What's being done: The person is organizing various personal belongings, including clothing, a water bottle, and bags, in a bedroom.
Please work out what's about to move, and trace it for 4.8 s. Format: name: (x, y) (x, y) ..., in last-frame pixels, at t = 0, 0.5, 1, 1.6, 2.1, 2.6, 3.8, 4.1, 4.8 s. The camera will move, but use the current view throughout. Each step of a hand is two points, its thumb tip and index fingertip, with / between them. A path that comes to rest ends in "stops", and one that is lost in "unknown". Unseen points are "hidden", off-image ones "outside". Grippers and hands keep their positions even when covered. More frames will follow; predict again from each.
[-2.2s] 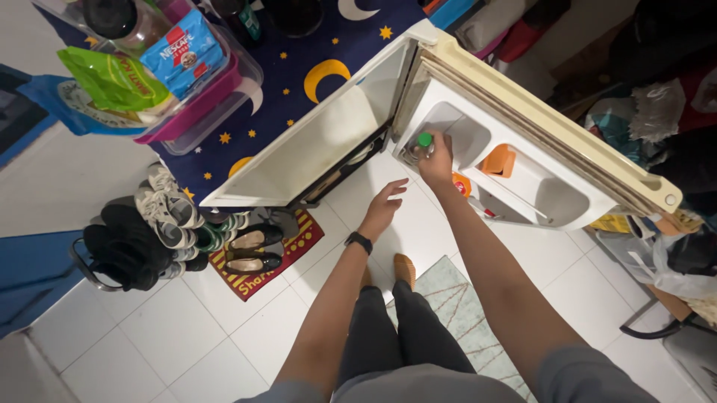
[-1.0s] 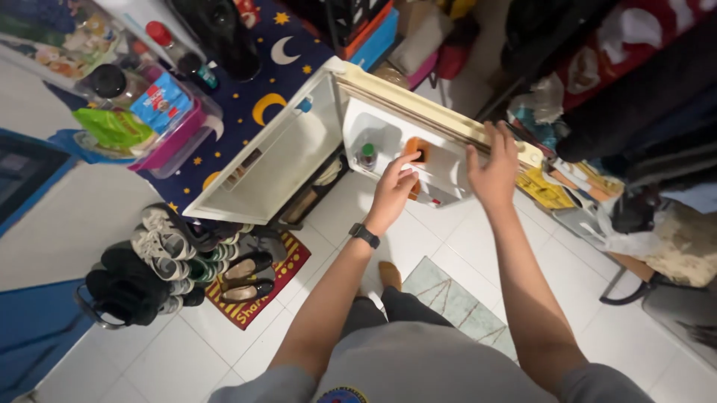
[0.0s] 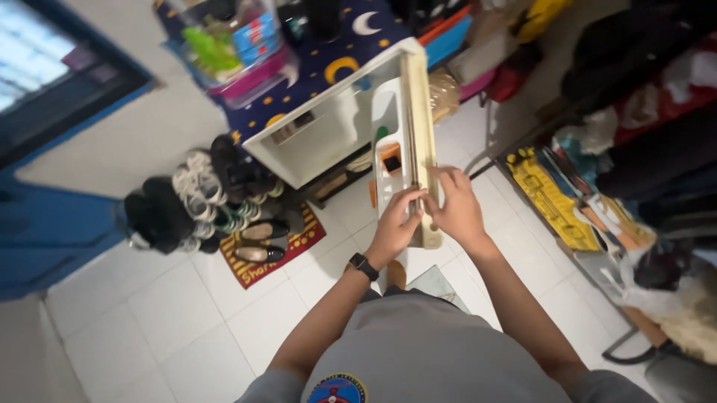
cream mini fridge door: (412, 146) (361, 142) (332, 130) (314, 122) (322, 117) (312, 131) hidden hidden hidden
left hand: (421, 211)/(424, 190) (338, 209)/(328, 192) (283, 191)/(272, 169) (261, 169)/(223, 147) (255, 186)/(235, 170) (229, 284)/(222, 279) outside outside outside
right hand: (427, 198)/(430, 174) (352, 187)/(345, 168) (318, 165)/(307, 139) (307, 156)/(292, 126) (306, 142)/(297, 122) (229, 215)/(217, 206) outside outside outside

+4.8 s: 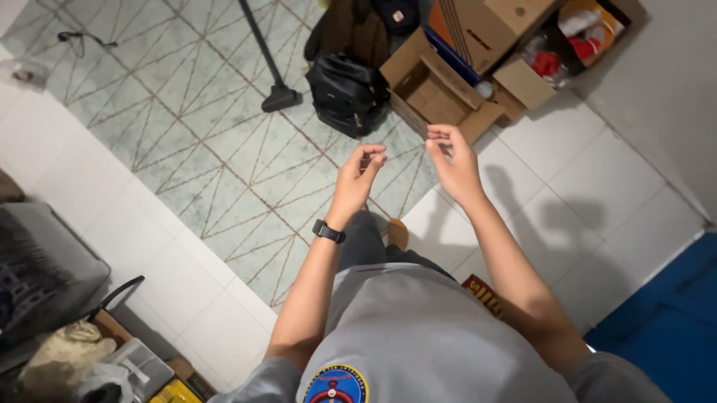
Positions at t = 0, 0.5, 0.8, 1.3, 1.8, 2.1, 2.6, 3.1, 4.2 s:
left hand: (381, 158)/(383, 149) (313, 85)/(317, 78) (277, 58)/(282, 54) (253, 12)/(258, 8) outside outside outside (271, 33)/(276, 37) (284, 68)/(289, 71)
right hand: (429, 143)/(431, 129) (363, 67)/(365, 57) (323, 39)/(325, 29) outside outside outside outside (339, 23)/(345, 27) (351, 69)/(356, 72)

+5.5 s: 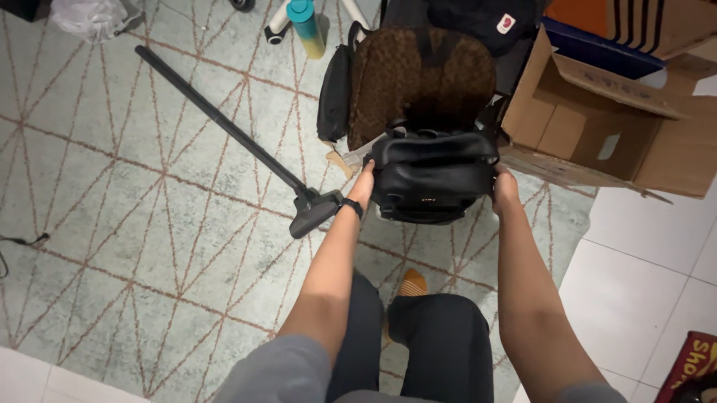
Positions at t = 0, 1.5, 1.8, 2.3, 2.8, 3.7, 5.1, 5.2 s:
black leather backpack: (432, 175) (434, 178) (433, 177) (433, 173) (429, 171) (433, 181) (429, 190) (428, 191)
left hand: (371, 159)/(382, 164) (467, 185)/(478, 167) (465, 173)/(466, 173) (449, 170)/(452, 167) (469, 176)/(451, 163) (457, 177)/(455, 176) (375, 183)/(371, 187) (371, 186)/(368, 191)
right hand: (497, 164)/(487, 165) (465, 172)/(470, 173) (473, 185)/(465, 176) (482, 182)/(476, 171) (476, 185)/(464, 171) (462, 183)/(470, 171) (427, 182)/(432, 177) (428, 183)/(433, 178)

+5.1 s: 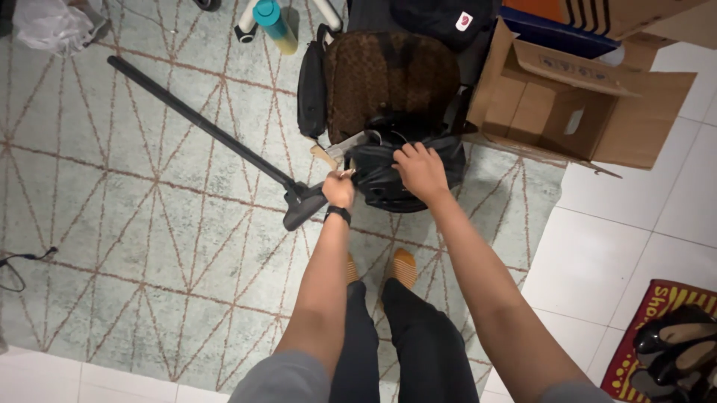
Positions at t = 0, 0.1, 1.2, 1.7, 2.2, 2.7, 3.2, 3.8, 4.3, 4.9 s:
black leather backpack: (401, 171) (400, 172) (402, 163) (404, 181) (410, 193) (364, 260) (206, 289) hidden hidden hidden
left hand: (348, 167)/(345, 171) (346, 170)/(343, 175) (376, 188)/(389, 189) (386, 199)/(387, 202) (391, 211)/(394, 211) (354, 216)/(351, 218) (165, 256)/(176, 253) unknown
right hand: (395, 166)/(399, 161) (396, 168)/(400, 163) (427, 126)/(436, 115) (427, 161)/(437, 154) (407, 239)/(423, 223) (360, 275)/(392, 262) (171, 312)/(228, 261) unknown

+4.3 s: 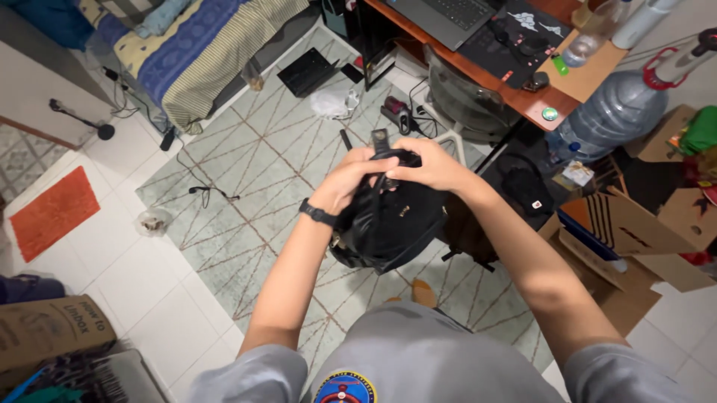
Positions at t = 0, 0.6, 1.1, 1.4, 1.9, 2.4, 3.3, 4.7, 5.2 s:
black leather backpack: (390, 218) (358, 211) (336, 229) (317, 261) (245, 334) outside outside outside outside
left hand: (394, 164)/(391, 173) (338, 152)/(339, 149) (318, 187)/(316, 182) (275, 214)/(283, 215) (125, 332)/(188, 311) outside outside outside outside
right hand: (392, 175)/(391, 159) (356, 176)/(350, 164) (325, 187)/(324, 175) (274, 212)/(269, 196) (173, 302)/(193, 301) outside/(67, 393) outside outside outside

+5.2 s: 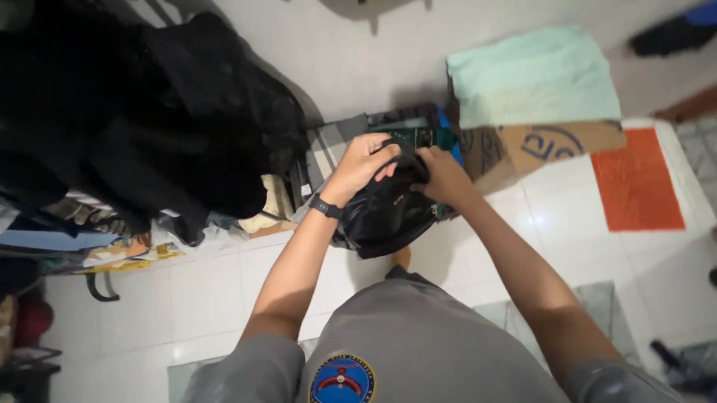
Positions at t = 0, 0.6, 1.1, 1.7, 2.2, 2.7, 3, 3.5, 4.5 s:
black leather backpack: (389, 207) (368, 127) (344, 116) (340, 104) (341, 103) (339, 101) (338, 101) (340, 105) (343, 104)
left hand: (397, 145)/(392, 160) (364, 84)/(364, 94) (338, 53)/(335, 68) (322, 72)/(304, 50) (323, 107)/(320, 86) (376, 112)/(374, 111) (381, 110)/(372, 112) (377, 113)/(375, 117) (324, 125)/(324, 127)
right hand: (413, 190)/(415, 153) (391, 120)/(395, 102) (365, 110)/(367, 92) (361, 91)/(378, 71) (376, 103)/(379, 88) (380, 119)/(390, 116) (381, 117)/(386, 115) (382, 104)/(384, 115) (380, 103)/(378, 108)

